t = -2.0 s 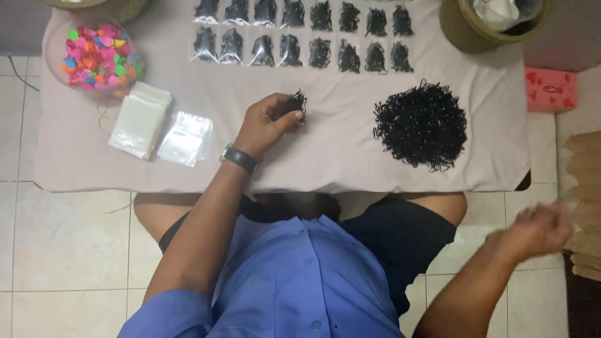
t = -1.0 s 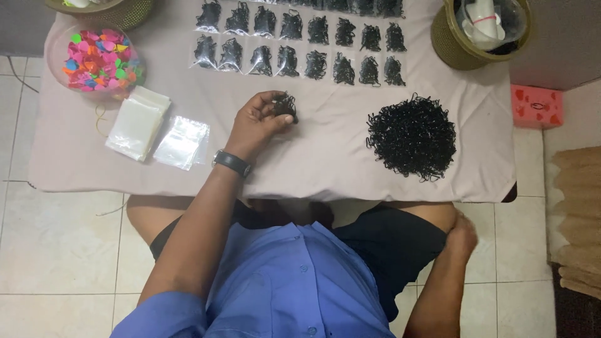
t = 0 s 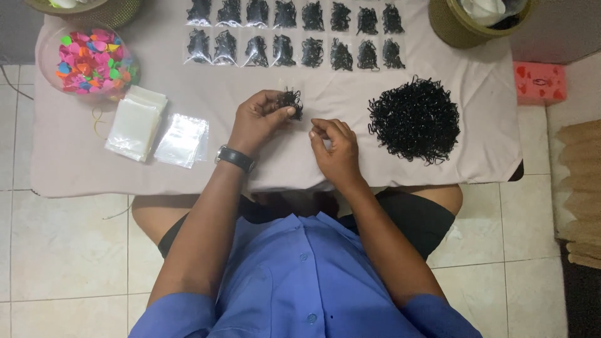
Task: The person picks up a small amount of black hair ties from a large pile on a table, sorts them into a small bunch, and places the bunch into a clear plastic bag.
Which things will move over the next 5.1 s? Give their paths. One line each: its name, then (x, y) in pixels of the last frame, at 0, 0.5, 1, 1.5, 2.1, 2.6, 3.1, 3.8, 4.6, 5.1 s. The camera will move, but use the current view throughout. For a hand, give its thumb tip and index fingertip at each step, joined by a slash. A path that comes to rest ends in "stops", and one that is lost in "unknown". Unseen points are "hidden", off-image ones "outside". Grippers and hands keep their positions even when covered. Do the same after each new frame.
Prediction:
clear plastic bag filled with black hair ties: (291, 103) (289, 105) (301, 122) (301, 123) (300, 124) (296, 116) stops
left hand: (293, 109)/(287, 96) (292, 111)/(287, 94) (303, 128)/(305, 112) (301, 129)/(305, 103) (303, 132)/(305, 113) (303, 127)/(300, 101) (299, 120)/(296, 105) (301, 129)/(301, 114) stops
right hand: (314, 132)/(312, 122) (314, 133)/(311, 123) (315, 115)/(313, 100) (308, 131)/(306, 119) (312, 113)/(306, 104) (334, 110)/(331, 96) (369, 121)/(372, 106) (314, 101)/(317, 87) (301, 109)/(297, 99) (306, 95)/(305, 96)

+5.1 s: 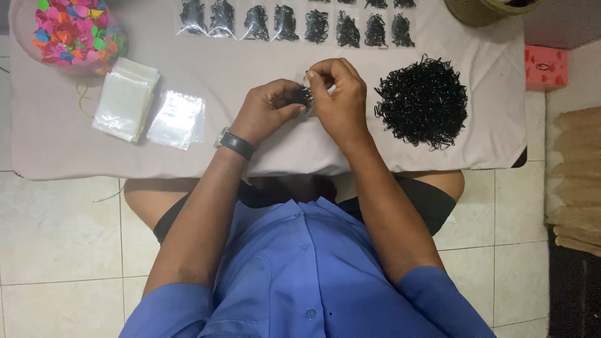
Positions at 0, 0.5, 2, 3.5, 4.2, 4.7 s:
clear plastic bag filled with black hair ties: (300, 97) (300, 96) (294, 86) (301, 90) (305, 90) (301, 85)
left hand: (303, 110)/(302, 93) (303, 109)/(303, 91) (299, 96)/(294, 78) (302, 93)/(302, 91) (301, 97)/(299, 81) (299, 96)/(295, 76)
right hand: (313, 74)/(312, 75) (315, 77)/(311, 81) (303, 103)/(311, 89) (308, 101)/(315, 72) (327, 91)/(333, 68) (356, 96)/(350, 88)

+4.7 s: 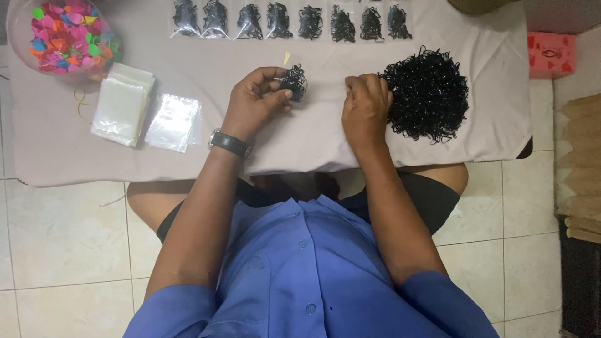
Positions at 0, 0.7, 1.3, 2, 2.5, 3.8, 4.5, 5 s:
clear plastic bag filled with black hair ties: (294, 83) (298, 92) (275, 69) (208, 11) outside stops
left hand: (294, 94)/(289, 74) (293, 102)/(293, 84) (279, 81)/(274, 65) (204, 18)/outside outside (264, 44)/(255, 13) (414, 231)/(420, 209) (504, 290)/(527, 279)
right hand: (352, 91)/(346, 83) (310, 70)/(305, 65) (315, 116)/(309, 107) (313, 129)/(309, 121) (315, 127)/(311, 119) (315, 125)/(310, 118) (363, 96)/(359, 95) (384, 114)/(382, 106)

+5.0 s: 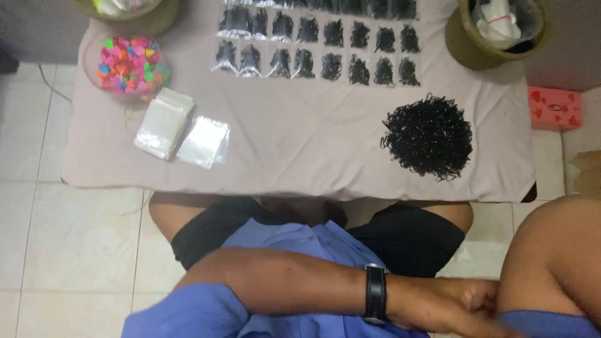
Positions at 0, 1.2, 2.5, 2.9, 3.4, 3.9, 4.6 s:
small clear plastic bag: hidden (205, 135) (319, 161) (317, 187) (329, 167) (328, 163) (329, 157)
left hand: (509, 335)/(534, 327) (218, 150)/(215, 139) (311, 150)/(312, 148) (326, 175)/(313, 178) (326, 176)/(325, 151) (320, 157)/(323, 153) (321, 154)/(324, 134)
right hand: (397, 154)/(395, 147) (373, 160)/(375, 142) (320, 156)/(318, 166) (328, 174)/(316, 165) (339, 163)/(343, 149) (336, 160)/(340, 160) (348, 159)/(334, 148)

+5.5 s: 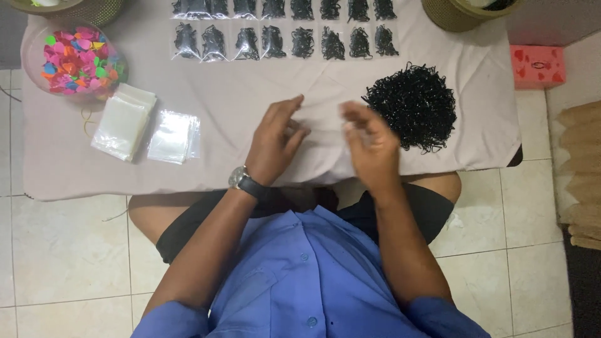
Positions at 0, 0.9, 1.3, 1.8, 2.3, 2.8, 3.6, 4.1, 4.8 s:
small clear plastic bag: (312, 124) (303, 100) (300, 100) (299, 99) (297, 96) (301, 99) (297, 99) (297, 99) (289, 91)
small bunch of black hair ties: hidden (320, 79) (307, 88) (292, 95) (289, 95) (290, 96) (289, 99) (289, 97) (282, 90)
left hand: (306, 130)/(303, 96) (303, 104)/(287, 67) (301, 104)/(289, 68) (302, 106)/(290, 72) (303, 102)/(289, 70) (303, 107)/(291, 73) (302, 109)/(291, 74) (303, 107)/(291, 74) (297, 98)/(278, 68)
right hand: (346, 127)/(345, 106) (320, 78)/(323, 75) (313, 87)/(312, 87) (315, 75)/(309, 72) (394, 104)/(396, 102) (319, 75)/(320, 70) (310, 78)/(308, 69) (306, 73)/(303, 63) (372, 98)/(388, 78)

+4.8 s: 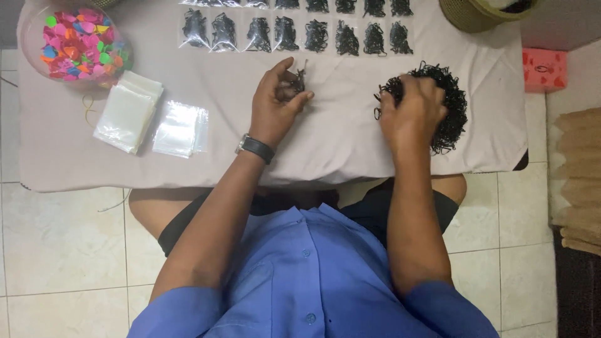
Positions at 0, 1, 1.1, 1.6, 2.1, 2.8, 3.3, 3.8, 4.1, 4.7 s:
small clear plastic bag: (301, 84) (308, 94) stops
left hand: (309, 93)/(292, 60) (314, 103)/(304, 66) (315, 104)/(304, 66) (314, 103)/(305, 66) (315, 100)/(302, 64) (316, 102)/(304, 65) (314, 104)/(304, 66) (314, 104)/(303, 65) (312, 97)/(296, 62) (312, 100)/(298, 64)
right hand: (386, 96)/(403, 76) (324, 76)/(328, 77) (323, 76)/(329, 80) (322, 69)/(321, 73) (390, 100)/(388, 97) (372, 85)/(372, 79) (324, 73)/(322, 68) (325, 68)/(318, 65) (340, 77)/(341, 69) (339, 65)/(338, 67)

